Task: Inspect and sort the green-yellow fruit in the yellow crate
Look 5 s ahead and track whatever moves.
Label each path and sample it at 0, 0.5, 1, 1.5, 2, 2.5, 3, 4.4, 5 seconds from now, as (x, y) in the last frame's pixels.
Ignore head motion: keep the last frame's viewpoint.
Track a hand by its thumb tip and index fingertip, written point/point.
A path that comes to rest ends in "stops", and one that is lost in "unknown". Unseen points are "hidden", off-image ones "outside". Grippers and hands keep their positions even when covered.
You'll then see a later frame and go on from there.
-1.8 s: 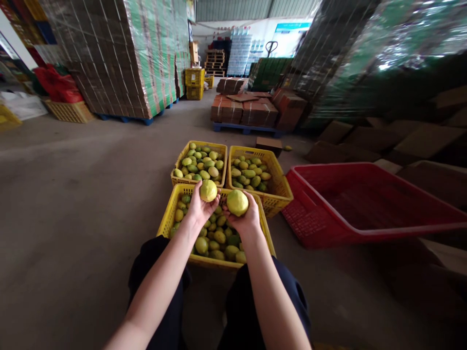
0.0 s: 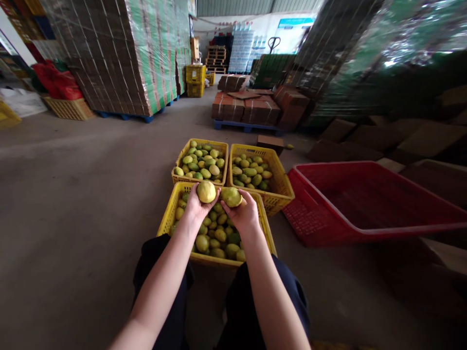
yellow lemon: (207, 192) (207, 192) (212, 194) (216, 203) (216, 207) (216, 208) (212, 191) (214, 188) (216, 199)
green-yellow lemon: (231, 197) (231, 199) (243, 202) (242, 207) (243, 210) (243, 211) (234, 196) (232, 196) (238, 201)
left hand: (200, 182)/(205, 178) (202, 182)/(207, 180) (206, 175)/(213, 176) (210, 179)/(222, 185) (213, 184)/(223, 195) (215, 184)/(222, 197) (206, 176)/(215, 173) (204, 177)/(210, 173) (212, 180)/(216, 182)
right hand: (237, 190)/(234, 188) (234, 189)/(231, 189) (253, 186)/(241, 187) (254, 200)/(236, 193) (255, 201)/(234, 196) (256, 201)/(235, 196) (242, 187)/(236, 182) (238, 186)/(233, 188) (246, 186)/(238, 189)

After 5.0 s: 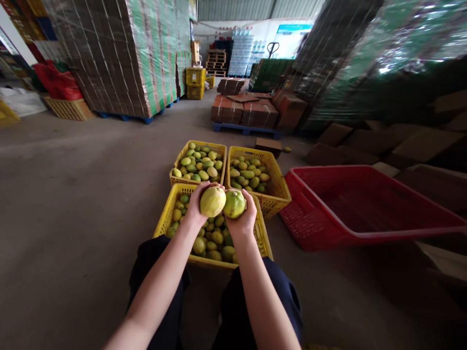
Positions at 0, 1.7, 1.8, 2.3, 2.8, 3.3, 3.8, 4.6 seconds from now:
yellow lemon: (212, 201) (209, 201) (211, 203) (213, 212) (211, 205) (206, 192) (209, 194) (205, 195)
green-yellow lemon: (234, 203) (230, 203) (233, 205) (240, 213) (236, 207) (227, 196) (228, 200) (230, 202)
left hand: (209, 182)/(213, 184) (202, 187)/(208, 184) (205, 185)/(212, 186) (211, 190)/(215, 200) (208, 185)/(214, 188) (200, 179)/(205, 182) (206, 179)/(210, 182) (201, 183)/(210, 182)
right hand: (242, 188)/(234, 191) (236, 191)/(229, 192) (240, 191)/(232, 191) (248, 198)/(235, 202) (243, 192)/(234, 195) (223, 190)/(227, 189) (236, 187)/(231, 192) (233, 189)/(227, 191)

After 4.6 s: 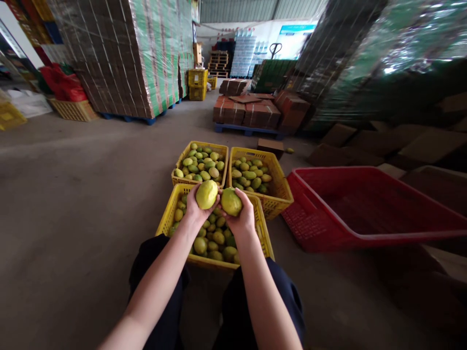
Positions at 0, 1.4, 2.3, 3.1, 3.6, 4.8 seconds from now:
yellow lemon: (207, 194) (198, 191) (183, 191) (188, 193) stops
left hand: (202, 183)/(211, 181) (191, 178)/(199, 180) (172, 182)/(181, 178) (183, 189)/(187, 182) (176, 190)/(182, 183) (182, 190)/(192, 183)
right hand: (233, 189)/(228, 190) (238, 186)/(235, 190) (236, 190)/(229, 192) (234, 192)/(227, 193) (236, 195)/(230, 193) (233, 201)/(229, 197)

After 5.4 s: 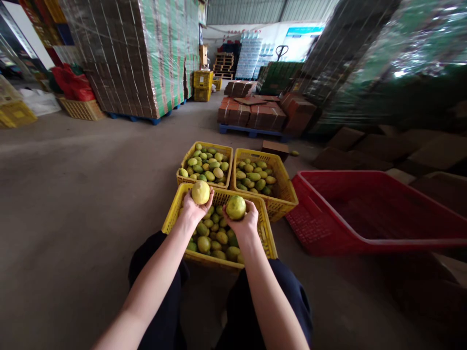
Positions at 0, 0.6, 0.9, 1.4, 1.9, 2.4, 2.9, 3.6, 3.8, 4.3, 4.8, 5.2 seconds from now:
yellow lemon: (201, 193) (202, 196) (210, 208) (209, 211) (210, 208) (211, 206) (210, 188) (202, 187) (197, 187) (182, 187) (164, 187) (166, 184)
green-yellow lemon: (236, 207) (239, 207) (245, 217) (244, 219) (245, 216) (245, 214) (236, 194) (242, 202) (243, 204) (227, 209) hidden hidden
left hand: (195, 187)/(204, 182) (197, 179)/(209, 176) (207, 187)/(217, 192) (205, 189)/(219, 189) (211, 188)/(217, 195) (211, 186)/(215, 191) (202, 183)/(211, 177) (195, 181)/(210, 174) (190, 180)/(199, 170) (176, 181)/(182, 169) (157, 180)/(164, 168) (158, 178)/(163, 167)
right hand: (241, 199)/(240, 199) (244, 192)/(236, 192) (250, 195)/(239, 205) (250, 190)/(240, 205) (249, 190)/(240, 203) (247, 192)/(239, 202) (244, 190)/(238, 182) (248, 194)/(241, 188) (249, 196)/(243, 190) (229, 201)/(224, 199) unknown

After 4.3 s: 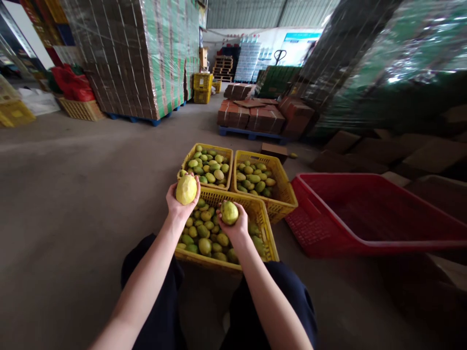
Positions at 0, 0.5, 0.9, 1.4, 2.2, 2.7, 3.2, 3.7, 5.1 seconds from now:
yellow lemon: (186, 190) (168, 189) (169, 187) (177, 190) hidden hidden hidden hidden hidden
large yellow-green lemon: (204, 246) (204, 246) (204, 246) (204, 246) (204, 246) (204, 246) (207, 246) (216, 245) (265, 223)
left hand: (180, 183)/(185, 172) (161, 183)/(167, 171) (162, 180)/(167, 169) (171, 183)/(177, 173) unknown

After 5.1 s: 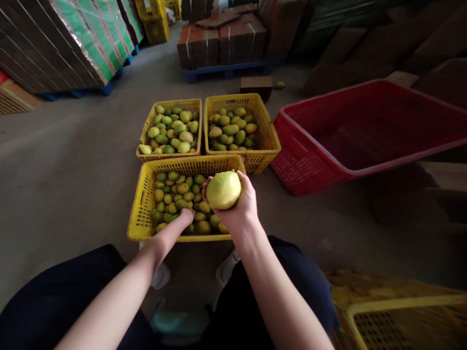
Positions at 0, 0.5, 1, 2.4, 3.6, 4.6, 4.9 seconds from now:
large yellow-green lemon: (223, 190) (222, 187) (209, 186) (161, 193) (173, 178) (167, 181) (165, 186)
small yellow lemon: hidden hidden (189, 196) (127, 192) (146, 170) (140, 175) (134, 184)
right hand: (235, 170)/(223, 172) (236, 167)/(226, 170) (219, 165)/(210, 169) (174, 180)/(154, 176) (179, 166)/(175, 165) (169, 156)/(165, 160) (170, 160)/(163, 166)

